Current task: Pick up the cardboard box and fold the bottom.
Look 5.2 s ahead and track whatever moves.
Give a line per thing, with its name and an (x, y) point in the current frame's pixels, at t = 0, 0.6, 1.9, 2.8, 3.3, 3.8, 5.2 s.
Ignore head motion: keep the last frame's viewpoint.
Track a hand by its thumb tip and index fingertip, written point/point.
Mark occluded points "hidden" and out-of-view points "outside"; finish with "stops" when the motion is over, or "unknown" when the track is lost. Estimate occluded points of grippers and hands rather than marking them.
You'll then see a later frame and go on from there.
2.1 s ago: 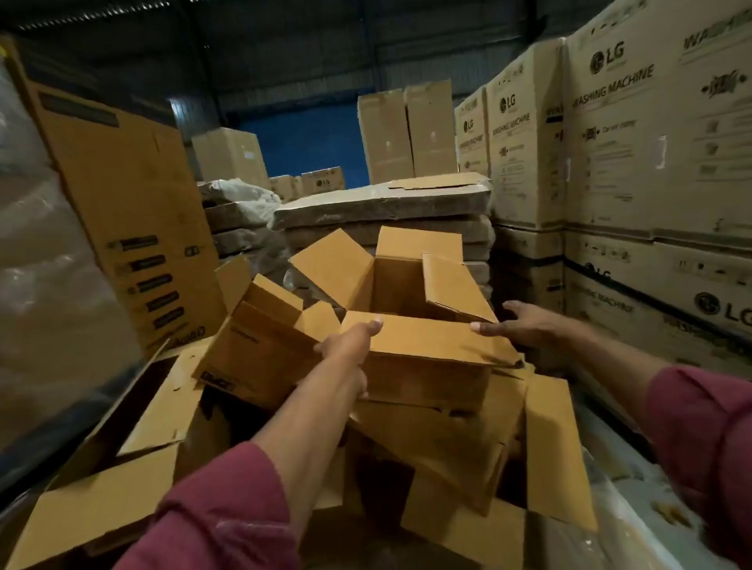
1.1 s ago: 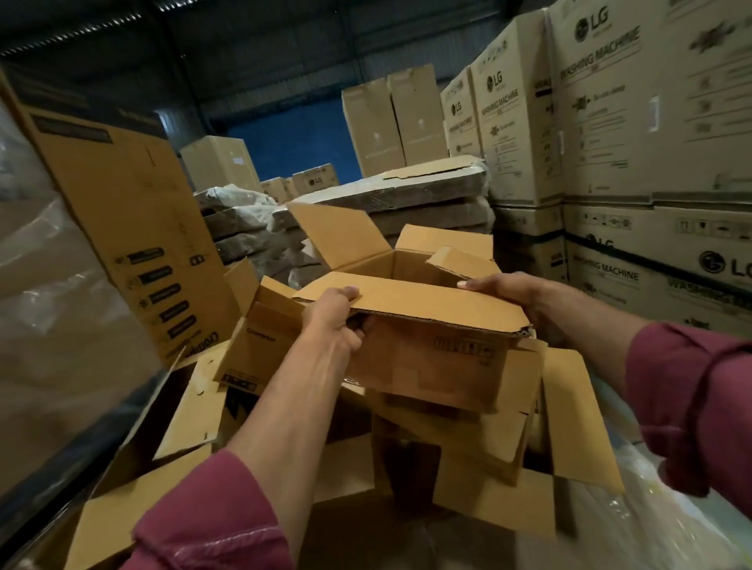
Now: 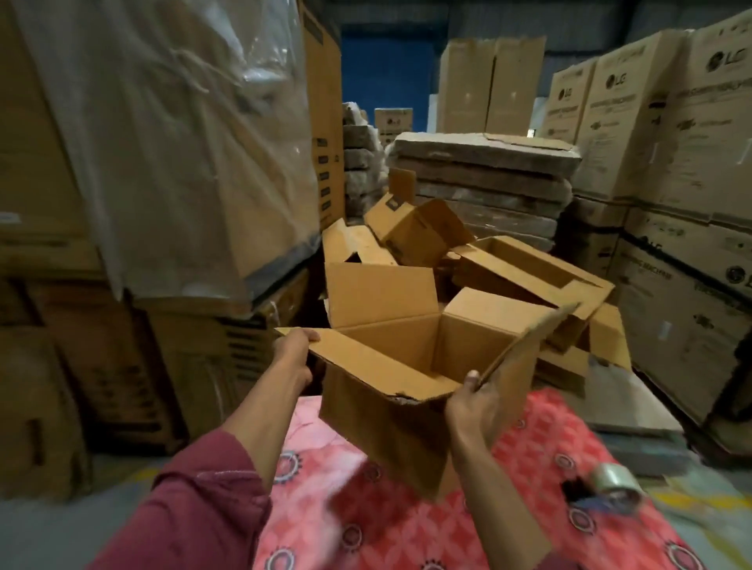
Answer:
brown cardboard box: (417, 370) (381, 422) (442, 443) (441, 445) (437, 412) (417, 418) (419, 412)
left hand: (319, 339)/(313, 337) (306, 377)/(278, 372) (419, 451)/(402, 406) (424, 455)/(407, 426) (436, 403)/(418, 400) (394, 404)/(372, 390) (355, 370)/(342, 367)
right hand: (479, 371)/(491, 370) (410, 411)/(415, 397) (497, 428)/(497, 421) (546, 485)/(510, 416) (548, 423)/(518, 427) (453, 386)/(447, 379) (433, 397)/(426, 393)

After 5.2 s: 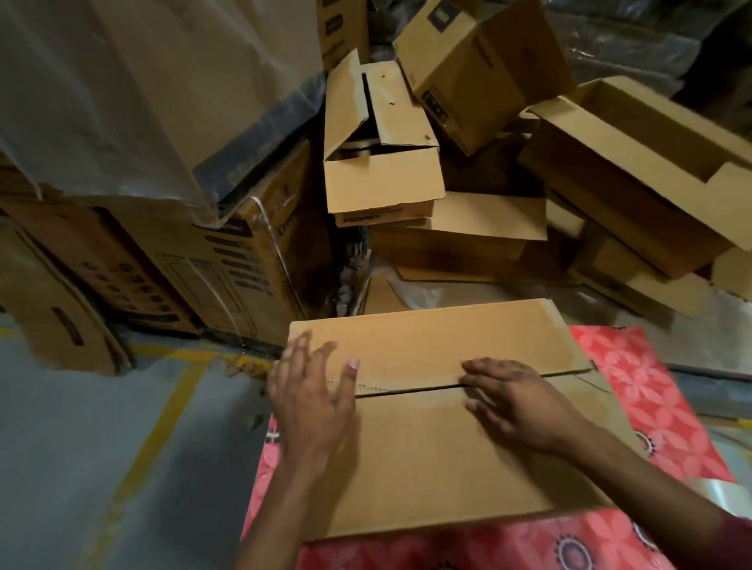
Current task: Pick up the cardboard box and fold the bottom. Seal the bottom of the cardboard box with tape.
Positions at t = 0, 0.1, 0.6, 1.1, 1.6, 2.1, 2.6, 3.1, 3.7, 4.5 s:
brown cardboard box: (447, 405) (447, 403) (429, 415) (433, 416) (439, 417) (448, 431) stops
blue tape dispenser with clear tape roll: (723, 499) (723, 499) (723, 499) (702, 499) (739, 494) (589, 383) (339, 433) (315, 451) (333, 473) (321, 436)
left hand: (347, 359)/(330, 341) (422, 383)/(399, 350) (609, 402)/(536, 354) (613, 389)/(548, 349) (624, 386)/(557, 350) (454, 379)/(498, 397) (247, 393)/(317, 407) (294, 404)/(307, 406) (296, 410)/(313, 398) (267, 414)/(291, 410)
right hand: (471, 400)/(460, 381) (503, 397)/(484, 383) (683, 420)/(668, 403) (707, 527)/(677, 467) (731, 513)/(707, 465) (582, 405)/(568, 349) (371, 445)/(340, 424) (340, 521)/(313, 448) (353, 468)/(334, 431) (343, 458)/(307, 384)

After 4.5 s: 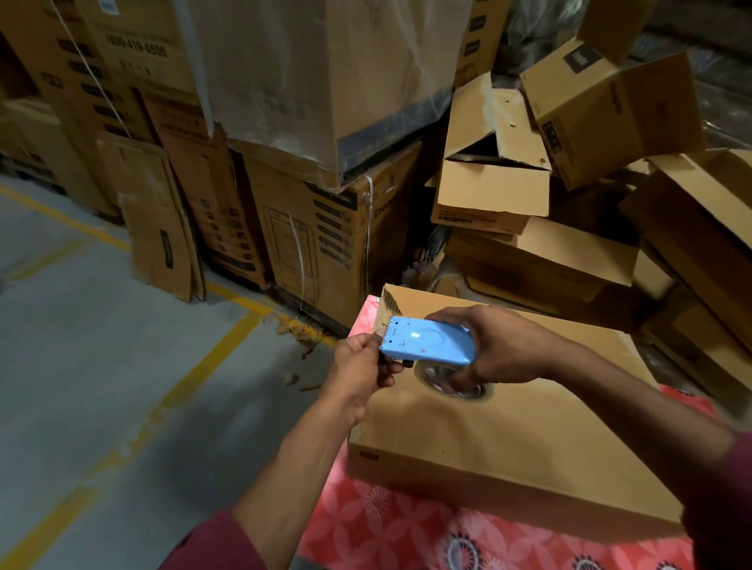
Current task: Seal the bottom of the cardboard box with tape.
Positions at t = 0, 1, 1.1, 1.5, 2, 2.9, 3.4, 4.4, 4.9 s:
brown cardboard box: (511, 411) (511, 411) (511, 411) (511, 411) (511, 411) (496, 386) (508, 393) (477, 401) (488, 403)
blue tape dispenser with clear tape roll: (437, 353) (450, 333) (446, 330) (471, 326) (453, 338) (439, 342) (460, 350) (459, 360) (484, 368)
left hand: (377, 336)/(393, 340) (396, 341)/(411, 336) (389, 326)/(402, 327) (358, 326)/(366, 330) (359, 341)/(368, 351) (363, 341)/(352, 331) (420, 396)/(400, 331) (426, 417)/(420, 353) (433, 420)/(425, 355)
right hand: (445, 378)/(424, 317) (451, 366)/(436, 299) (450, 364)/(435, 296) (485, 343)/(456, 295) (467, 357)/(439, 306) (448, 355)/(422, 313) (470, 360)/(446, 349) (474, 382)/(452, 368) (501, 387)/(471, 365)

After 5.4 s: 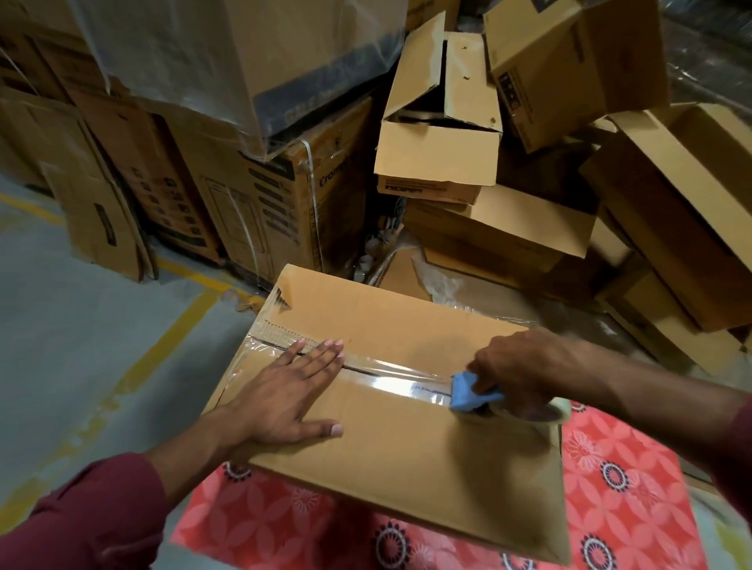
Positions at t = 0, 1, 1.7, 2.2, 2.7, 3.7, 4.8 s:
brown cardboard box: (399, 405) (397, 405) (422, 415) (472, 423) (510, 427) (521, 448) (412, 406)
blue tape dispenser with clear tape roll: (493, 396) (598, 446) (663, 463) (621, 479) (605, 507) (624, 522) (620, 504)
left hand: (343, 422)/(342, 348) (445, 472)/(442, 389) (600, 526)/(571, 422) (615, 520)/(570, 430) (606, 514)/(549, 447) (667, 479)/(653, 445) (448, 349)/(449, 320)
right hand: (512, 407)/(493, 389) (607, 453)/(583, 430) (680, 471)/(629, 447) (623, 484)/(593, 468) (593, 501)/(599, 497) (623, 503)/(603, 490) (524, 377)/(526, 351)

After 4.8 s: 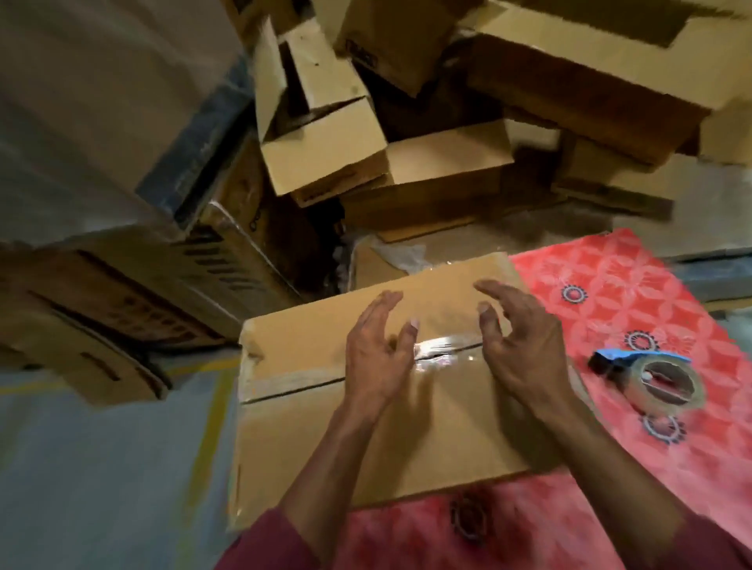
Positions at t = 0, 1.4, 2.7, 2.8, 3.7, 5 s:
brown cardboard box: (405, 388) (292, 413) (380, 393) (384, 398) (409, 373) (399, 385)
left hand: (411, 320)/(400, 292) (187, 421)/(240, 385) (251, 384)/(250, 363) (308, 375)/(298, 350) (322, 348)/(321, 343) (556, 402)/(520, 375)
right hand: (487, 308)/(478, 284) (270, 413)/(271, 390) (311, 373)/(311, 360) (369, 338)/(367, 325) (509, 374)/(561, 376) (656, 374)/(648, 365)

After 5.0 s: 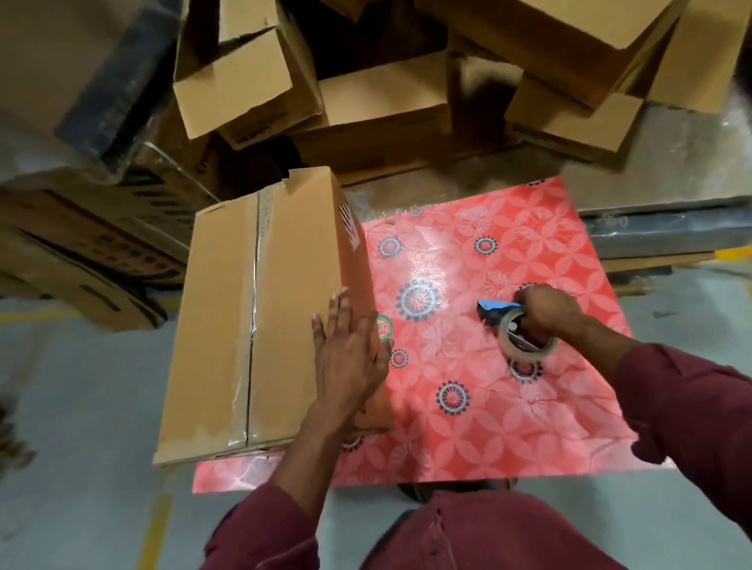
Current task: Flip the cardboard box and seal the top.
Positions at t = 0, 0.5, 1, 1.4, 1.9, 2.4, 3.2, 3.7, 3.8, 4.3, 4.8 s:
brown cardboard box: (273, 323) (260, 336) (260, 336) (260, 336) (260, 336) (260, 336) (260, 336) (260, 338) (271, 332) stops
blue tape dispenser with clear tape roll: (519, 328) (431, 333) (177, 412) (133, 440) (157, 469) (194, 469) (197, 469) (153, 494) (154, 502) (239, 481) (288, 472)
left hand: (385, 342)/(370, 318) (366, 323)/(389, 345) (168, 383)/(206, 393) (151, 428)/(156, 424) (121, 465)/(128, 469) (158, 450)/(157, 463) (161, 450)/(186, 453) (193, 468)/(197, 435) (221, 476)/(216, 433) (228, 485)/(210, 433) (258, 493)/(251, 427)
right hand: (525, 322)/(523, 313) (458, 330)/(443, 302) (201, 426)/(212, 359) (152, 459)/(151, 398) (196, 480)/(181, 423) (238, 481)/(212, 429) (238, 490)/(224, 430) (185, 517)/(184, 463) (182, 517)/(189, 477) (276, 482)/(255, 460) (334, 469)/(301, 448)

